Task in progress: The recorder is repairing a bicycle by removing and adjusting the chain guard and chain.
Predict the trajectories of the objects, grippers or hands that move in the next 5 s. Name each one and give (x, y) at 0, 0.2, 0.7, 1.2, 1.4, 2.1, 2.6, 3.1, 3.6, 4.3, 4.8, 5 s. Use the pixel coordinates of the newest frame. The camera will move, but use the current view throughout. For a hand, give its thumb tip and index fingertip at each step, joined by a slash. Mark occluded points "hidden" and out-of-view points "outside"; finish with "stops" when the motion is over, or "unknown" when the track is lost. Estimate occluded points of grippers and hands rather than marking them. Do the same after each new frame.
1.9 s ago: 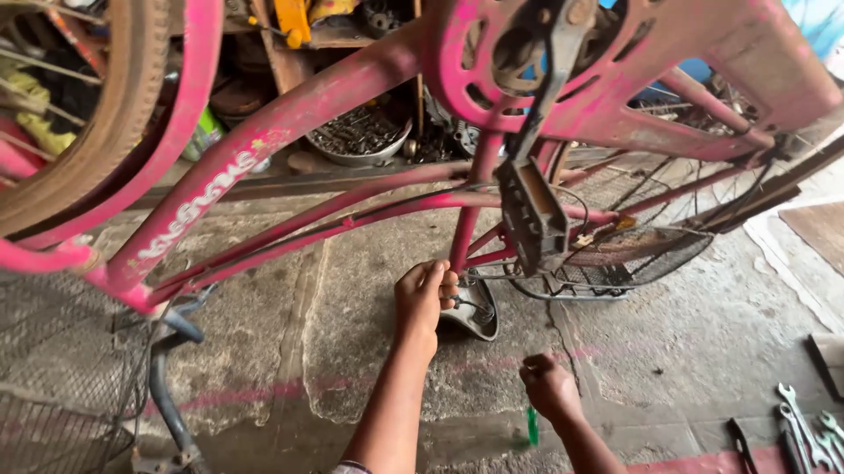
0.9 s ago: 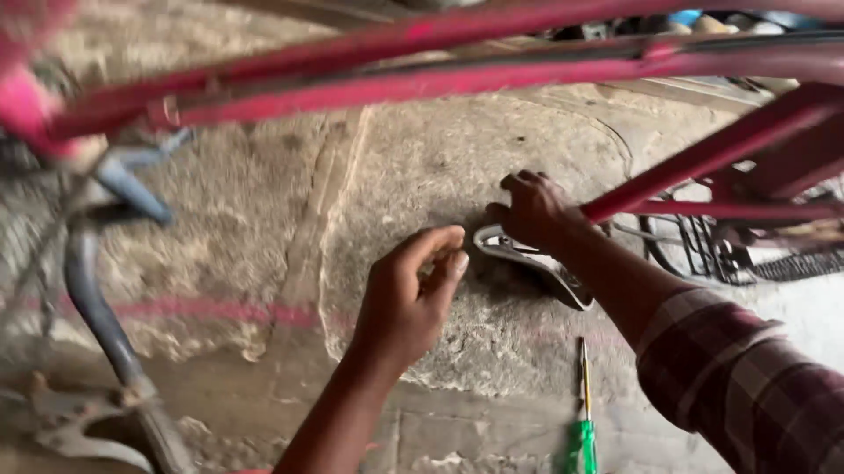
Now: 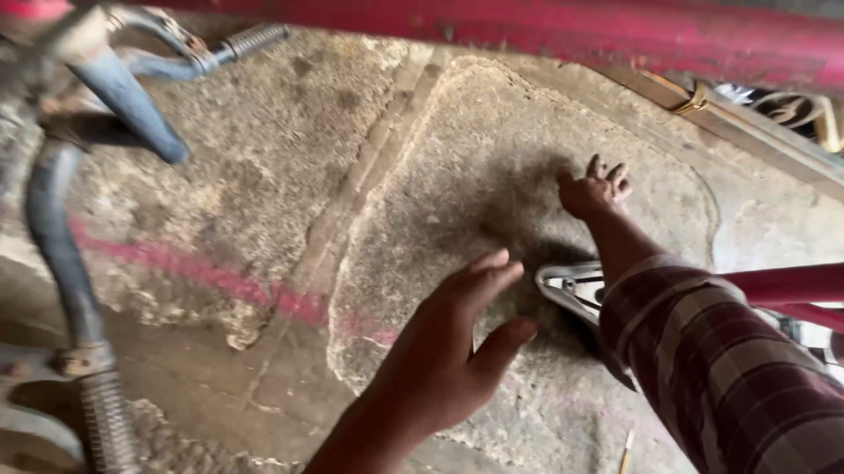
left hand: (531, 325)/(513, 267) (521, 321)/(510, 279) (505, 323)/(495, 287) (667, 385)/(635, 316) unknown
right hand: (561, 169)/(603, 153) (556, 169)/(595, 157) (566, 170)/(587, 156) (629, 247)/(617, 225) unknown

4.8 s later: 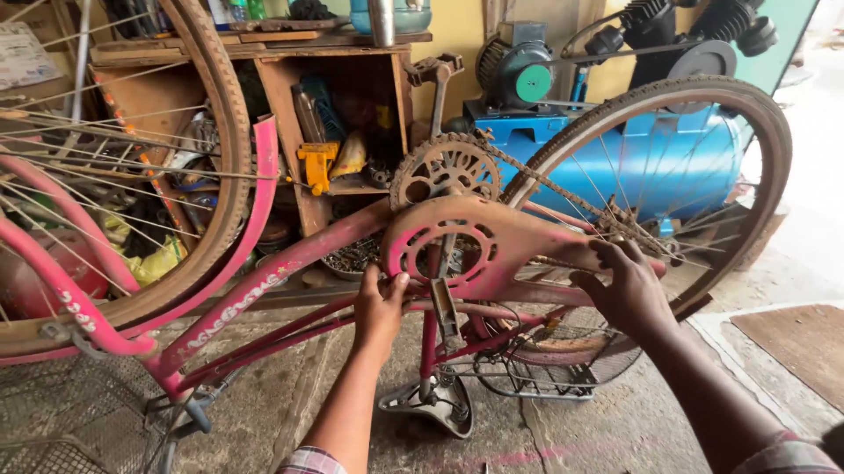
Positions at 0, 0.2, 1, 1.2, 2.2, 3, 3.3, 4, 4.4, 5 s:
pink chain guard: (514, 253) (514, 256) (522, 267) (524, 286) (343, 349) (325, 449) (324, 453) (340, 419) (315, 423) (313, 395)
left hand: (408, 276)/(396, 273) (408, 278)/(402, 273) (413, 316)/(421, 310) (410, 333)/(403, 324) (304, 311)/(318, 305) (226, 450)/(243, 437) (235, 460)/(250, 455) unknown
right hand: (576, 277)/(592, 244) (579, 271)/(598, 232) (586, 234)/(586, 215) (587, 249)/(585, 236) (421, 462)/(440, 442) outside/(412, 470) outside (316, 469)/(343, 465) (333, 451)/(341, 442) (354, 370)/(347, 366)

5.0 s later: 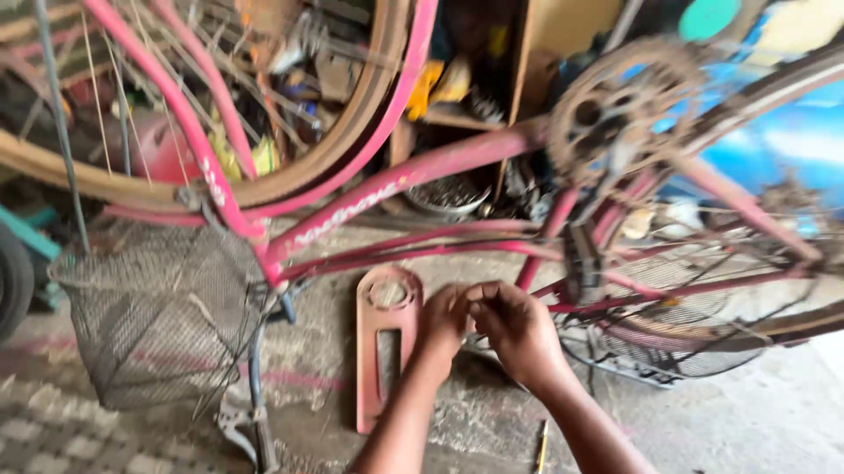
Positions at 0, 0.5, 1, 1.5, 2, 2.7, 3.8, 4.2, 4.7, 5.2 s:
left hand: (470, 293)/(478, 300) (613, 191)/(610, 190) (548, 191)/(550, 188) (560, 182)/(560, 182) (542, 187)/(545, 183) (539, 192)/(541, 191) (548, 196)/(543, 190) (546, 194)/(546, 193) (550, 194)/(543, 186) (546, 195)/(548, 198)
right hand: (477, 309)/(469, 304) (625, 190)/(618, 180) (631, 181)/(621, 171) (655, 157)/(650, 151) (688, 147)/(682, 141) (706, 149)/(700, 147) (700, 158)/(697, 153) stops

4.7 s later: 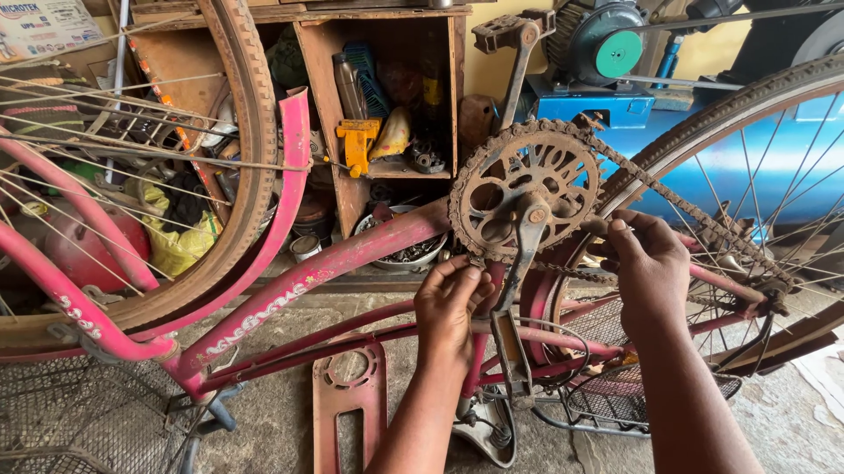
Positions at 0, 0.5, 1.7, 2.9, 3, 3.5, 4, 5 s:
left hand: (475, 271)/(468, 262) (472, 270)/(477, 271) (467, 266)/(471, 266) (473, 268)/(480, 275) (470, 268)/(480, 278) (471, 266)/(481, 274) (474, 270)/(482, 275) (516, 354)/(513, 347)
right hand: (619, 223)/(616, 216) (619, 225)/(615, 217) (620, 224)/(616, 216) (620, 224)/(615, 219) (620, 225)/(615, 218) (618, 225)/(614, 219) (617, 227)/(614, 219) (584, 272)/(600, 243)

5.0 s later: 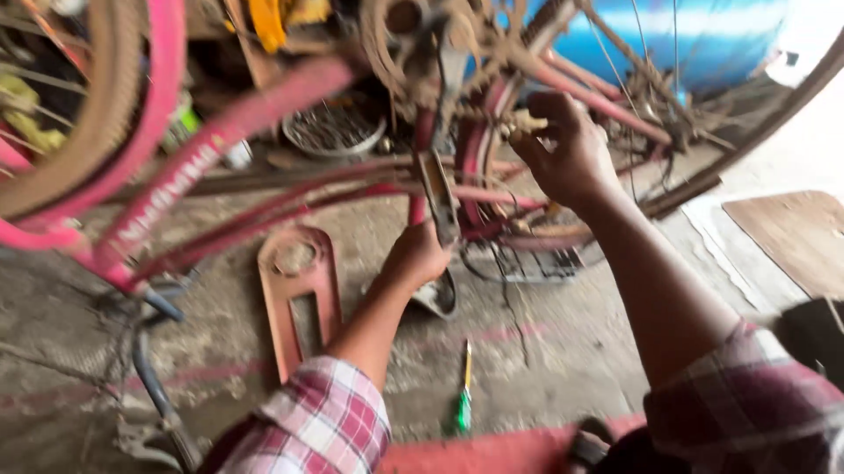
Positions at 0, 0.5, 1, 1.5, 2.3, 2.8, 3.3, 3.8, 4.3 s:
green-handled screwdriver: (466, 391) (469, 401) (483, 379) (575, 255) (621, 108) (584, 76) (578, 51) (531, 40) (513, 4)
rusty crankset with pedals: (435, 29) (435, 29) (435, 29) (435, 29) (435, 29) (435, 29) (458, 39) (447, 48) (427, 51)
rusty bicycle chain: (600, 29) (600, 29) (600, 29) (600, 29) (600, 29) (600, 29) (600, 29) (553, 35) (542, 35)
bicycle wheel with sprocket: (653, 99) (653, 99) (653, 99) (653, 99) (653, 99) (653, 99) (653, 99) (701, 90) (680, 93)
left hand: (459, 234)/(456, 228) (479, 368)/(489, 359) (474, 400)/(474, 388) (559, 275)/(569, 272) (525, 193)/(511, 184) (523, 209)/(504, 214) (457, 146)/(450, 154) (453, 153)/(463, 160) (459, 149)/(469, 157)
right hand: (522, 134)/(540, 101) (498, 211)/(510, 166) (524, 207)/(535, 170) (602, 170)/(617, 143) (586, 133)/(580, 131) (553, 102)/(538, 98) (536, 77)/(523, 106) (491, 87)/(519, 43) (487, 77)/(504, 32)

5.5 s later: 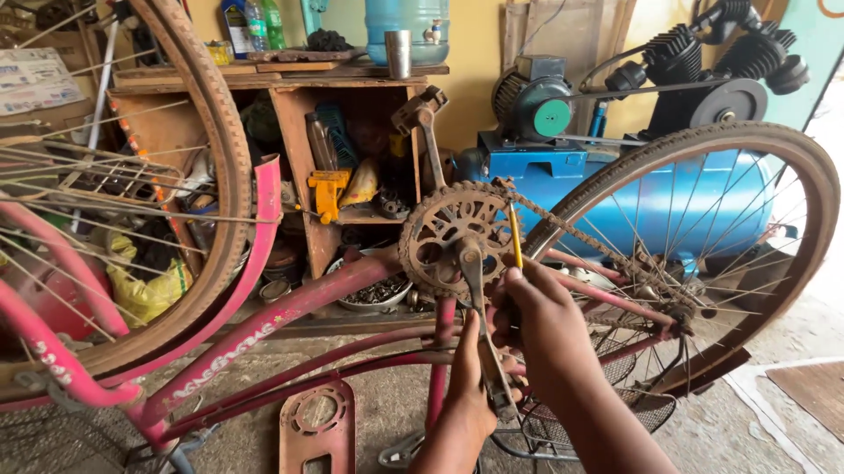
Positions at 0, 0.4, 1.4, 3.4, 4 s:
green-handled screwdriver: (517, 253) (500, 257) (518, 273) (508, 248) (527, 248)
rusty crankset with pedals: (462, 242) (458, 243) (457, 254) (481, 240) (469, 244)
rusty bicycle chain: (549, 217) (549, 217) (551, 228) (577, 214) (560, 219)
bicycle wheel with sprocket: (653, 283) (654, 280) (661, 299) (675, 276) (658, 282)
left hand: (461, 313)/(503, 328) (480, 334)/(502, 332) (529, 346)/(495, 355) (530, 439)/(541, 435) (529, 357)/(537, 373)
right hand: (509, 274)/(495, 266) (480, 277)/(473, 285) (505, 281)/(495, 282) (489, 263)/(491, 256) (517, 263)/(509, 264)

